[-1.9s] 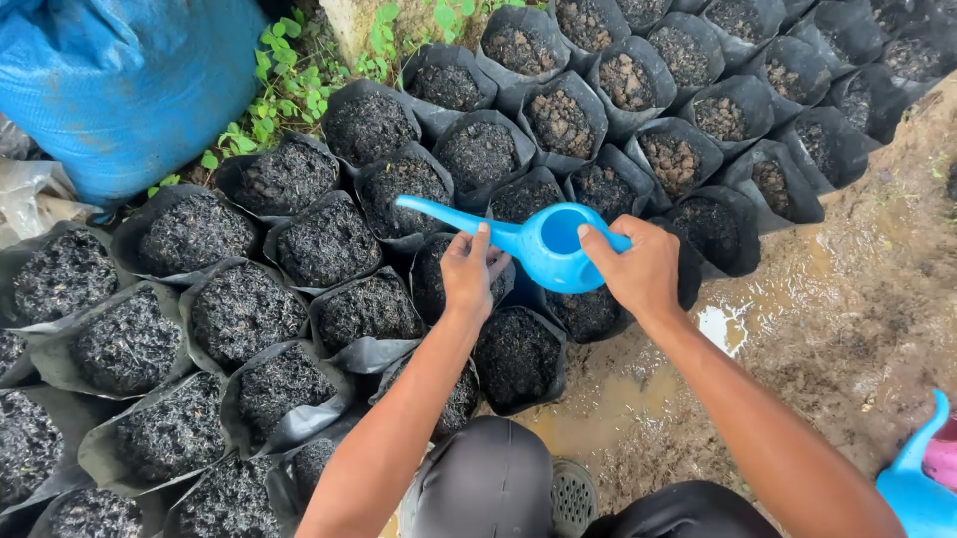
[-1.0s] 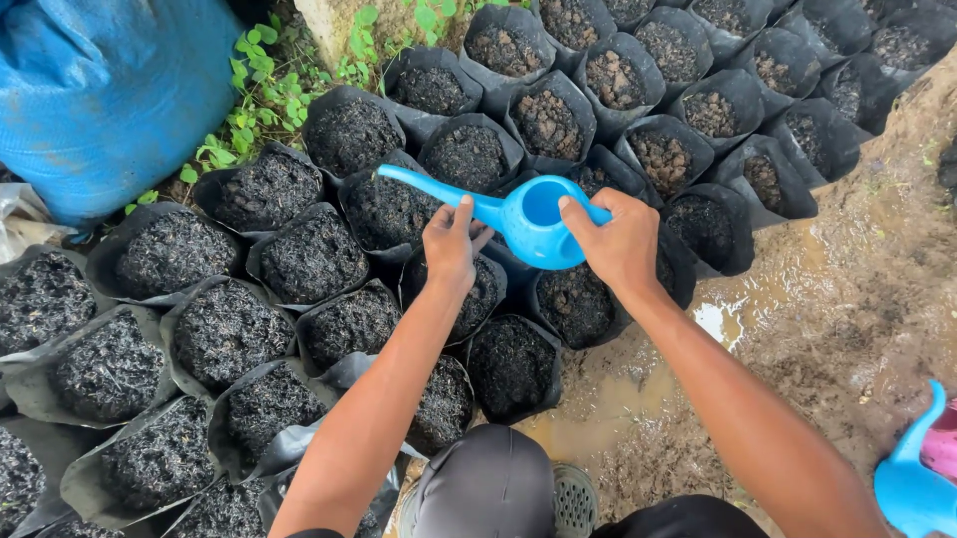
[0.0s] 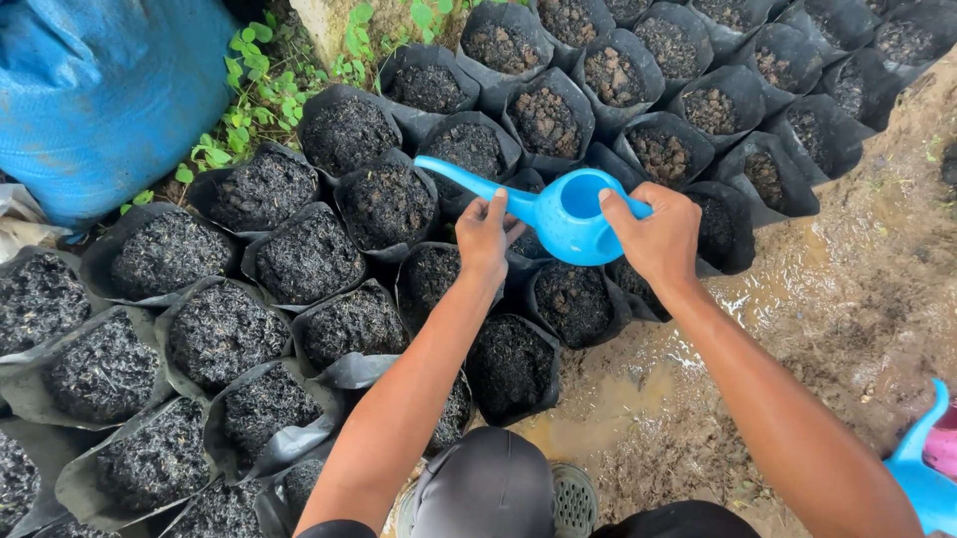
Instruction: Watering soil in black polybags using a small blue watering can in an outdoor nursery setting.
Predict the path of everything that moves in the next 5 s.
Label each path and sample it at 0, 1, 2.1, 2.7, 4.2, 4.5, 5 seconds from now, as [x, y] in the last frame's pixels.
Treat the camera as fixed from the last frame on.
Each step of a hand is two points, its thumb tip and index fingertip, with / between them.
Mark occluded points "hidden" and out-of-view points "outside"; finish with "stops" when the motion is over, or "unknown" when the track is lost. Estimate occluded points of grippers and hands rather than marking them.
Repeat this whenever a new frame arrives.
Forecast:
small blue watering can: [574, 217] [541, 246] [619, 209] [591, 311] [630, 331] [620, 324] [601, 314]
left hand: [501, 195]/[509, 206] [471, 222]/[479, 231] [535, 163]/[524, 159] [516, 277]/[511, 285] [560, 296]/[552, 305] [550, 291]/[546, 297] [529, 284]/[529, 287]
right hand: [613, 192]/[630, 231] [578, 226]/[596, 263] [716, 175]/[731, 238] [637, 296]/[650, 331] [670, 322]/[687, 365] [662, 311]/[681, 353] [639, 301]/[661, 343]

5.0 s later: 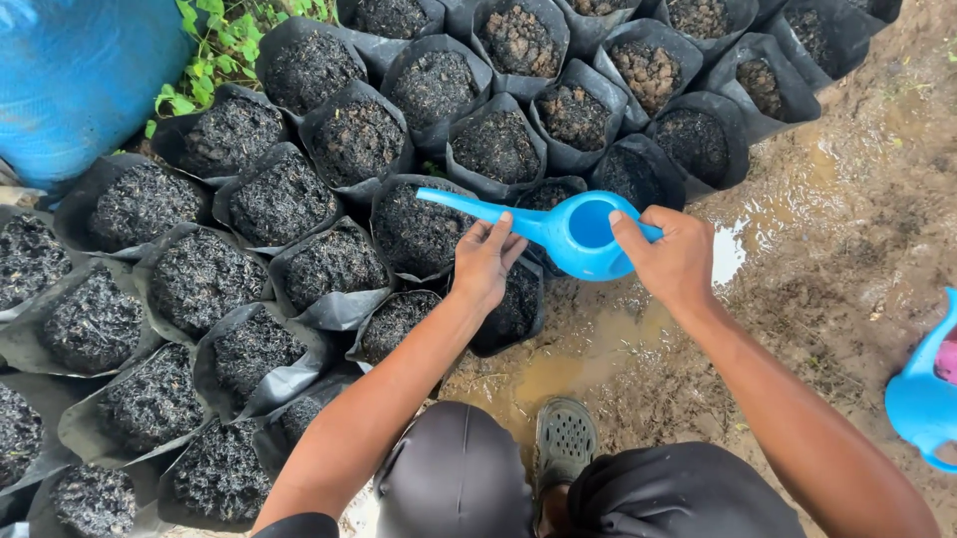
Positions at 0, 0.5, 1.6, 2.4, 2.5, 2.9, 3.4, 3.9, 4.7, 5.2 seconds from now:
small blue watering can: [583, 236] [571, 243] [615, 291] [626, 252] [618, 246] [588, 231] [588, 250] [610, 266] [568, 220] [617, 223]
left hand: [509, 213]/[511, 218] [497, 224]/[496, 227] [540, 264]/[537, 264] [549, 224]/[550, 227] [541, 220]/[544, 222] [510, 211]/[515, 210] [508, 229]/[511, 231] [529, 238]/[529, 241] [504, 187]/[501, 186] [547, 184]/[546, 176]
right hand: [619, 215]/[645, 258] [603, 222]/[635, 266] [655, 277]/[675, 321] [670, 234]/[690, 277] [661, 228]/[682, 269] [629, 211]/[652, 252] [628, 229]/[654, 273] [653, 246]/[670, 285] [634, 219]/[638, 265] [687, 231]/[683, 275]

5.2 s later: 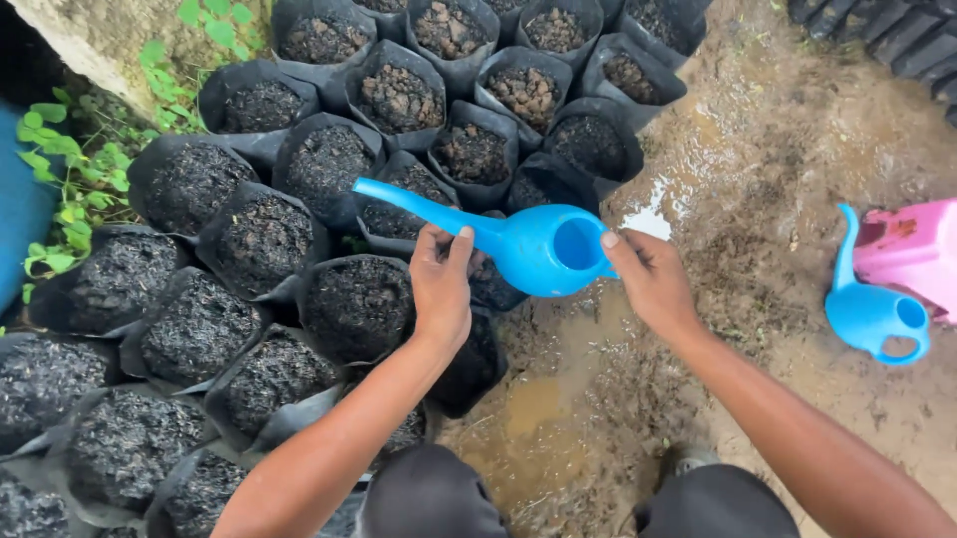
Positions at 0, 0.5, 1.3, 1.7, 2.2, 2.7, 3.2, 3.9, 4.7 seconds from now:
small blue watering can: [544, 250] [596, 281] [632, 315] [639, 334] [635, 342] [628, 335] [628, 327] [622, 319] [608, 324]
left hand: [466, 234]/[463, 224] [519, 279]/[493, 268] [576, 303]/[539, 302] [581, 317]/[541, 321] [566, 339]/[550, 344] [555, 324]/[539, 329] [559, 313]/[544, 318] [551, 303]/[536, 308] [534, 315]/[521, 321]
right hand: [609, 238]/[619, 278] [643, 260]/[653, 284] [676, 306]/[679, 326] [697, 322]/[700, 348] [682, 333]/[689, 344] [670, 329]/[688, 345] [673, 326]/[694, 346] [667, 317]/[687, 341] [644, 324]/[668, 344]

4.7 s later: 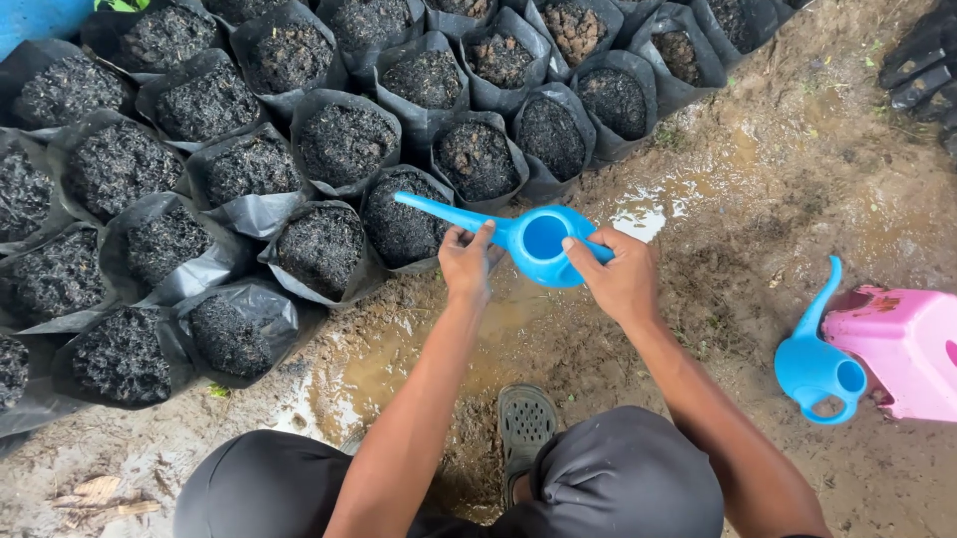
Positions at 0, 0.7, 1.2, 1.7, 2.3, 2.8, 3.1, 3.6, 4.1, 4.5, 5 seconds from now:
small blue watering can: [546, 247] [558, 274] [585, 288] [595, 273] [575, 257] [572, 277] [553, 272] [546, 247] [571, 246] [558, 265] [574, 208]
left hand: [490, 223]/[479, 229] [501, 253]/[487, 261] [528, 261]/[514, 267] [540, 246]/[527, 251] [520, 230]/[509, 236] [515, 252]/[503, 262] [497, 252]/[488, 261] [485, 231]/[478, 240] [511, 225]/[501, 235] [507, 236]/[488, 241] [510, 158]/[482, 164]
right hand: [569, 242]/[583, 269] [586, 274]/[600, 300] [614, 287]/[625, 317] [626, 273]/[636, 303] [606, 256]/[616, 285] [599, 279]/[614, 307] [578, 272]/[595, 300] [572, 244]/[585, 270] [600, 243]/[612, 269] [596, 263]/[608, 285] [639, 198]/[636, 233]

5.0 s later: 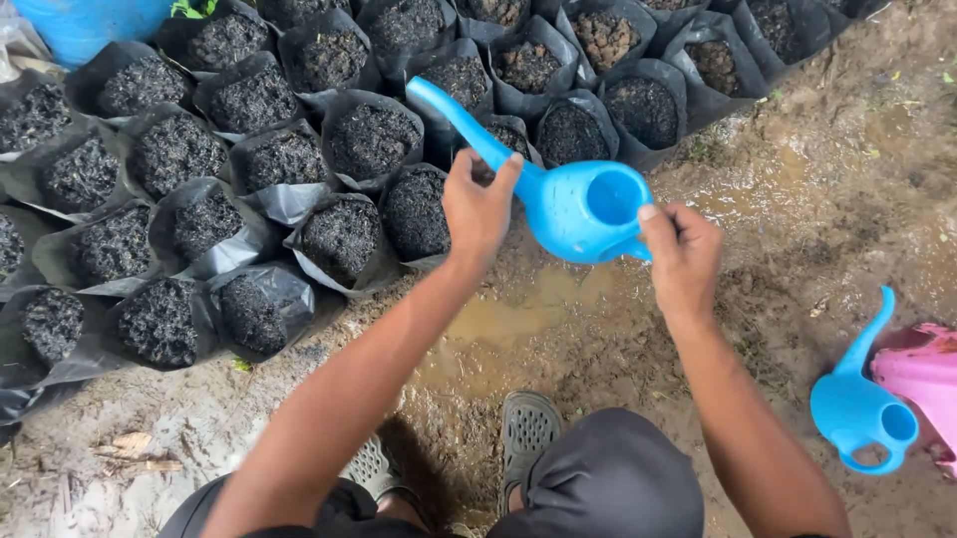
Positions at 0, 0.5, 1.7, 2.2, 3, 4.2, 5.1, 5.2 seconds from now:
small blue watering can: [580, 212] [530, 221] [513, 282] [495, 296] [465, 263] [508, 278] [503, 260] [499, 253]
left hand: [518, 159]/[494, 165] [448, 191]/[440, 207] [451, 261]/[441, 270] [438, 271]/[431, 279] [405, 245]/[403, 251] [443, 254]/[433, 269] [440, 240]/[437, 250] [434, 235]/[431, 245]
right hand: [646, 205]/[642, 241] [587, 202]/[597, 230] [534, 276]/[549, 303] [507, 289]/[522, 317] [469, 251]/[490, 281] [524, 269]/[543, 298] [512, 250]/[534, 275] [507, 242]/[530, 265]

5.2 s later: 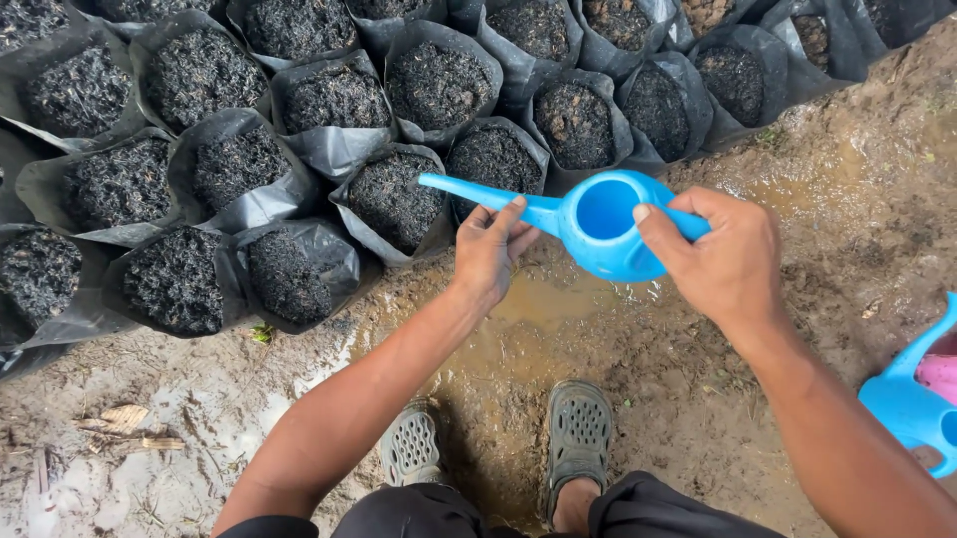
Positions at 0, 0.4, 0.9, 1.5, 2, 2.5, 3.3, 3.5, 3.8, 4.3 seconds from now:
small blue watering can: [612, 226] [597, 225] [615, 239] [599, 196] [564, 197] [582, 261] [721, 316] [755, 367] [775, 423] [826, 421]
left hand: [519, 201]/[513, 212] [511, 198]/[503, 207] [529, 212]/[519, 221] [513, 169]/[507, 181] [479, 176]/[476, 186] [498, 224]/[484, 236] [696, 241]/[664, 241] [754, 291]/[723, 285] [773, 353]/[753, 344] [822, 356]/[804, 345]
right hand: [644, 212]/[666, 242] [627, 202]/[649, 243] [647, 216]/[667, 257] [625, 178]/[648, 215] [584, 177]/[611, 214] [629, 251]/[637, 289] [767, 355]/[749, 392] [794, 417]/[770, 440] [816, 475]/[784, 486] [870, 462]/[847, 467]

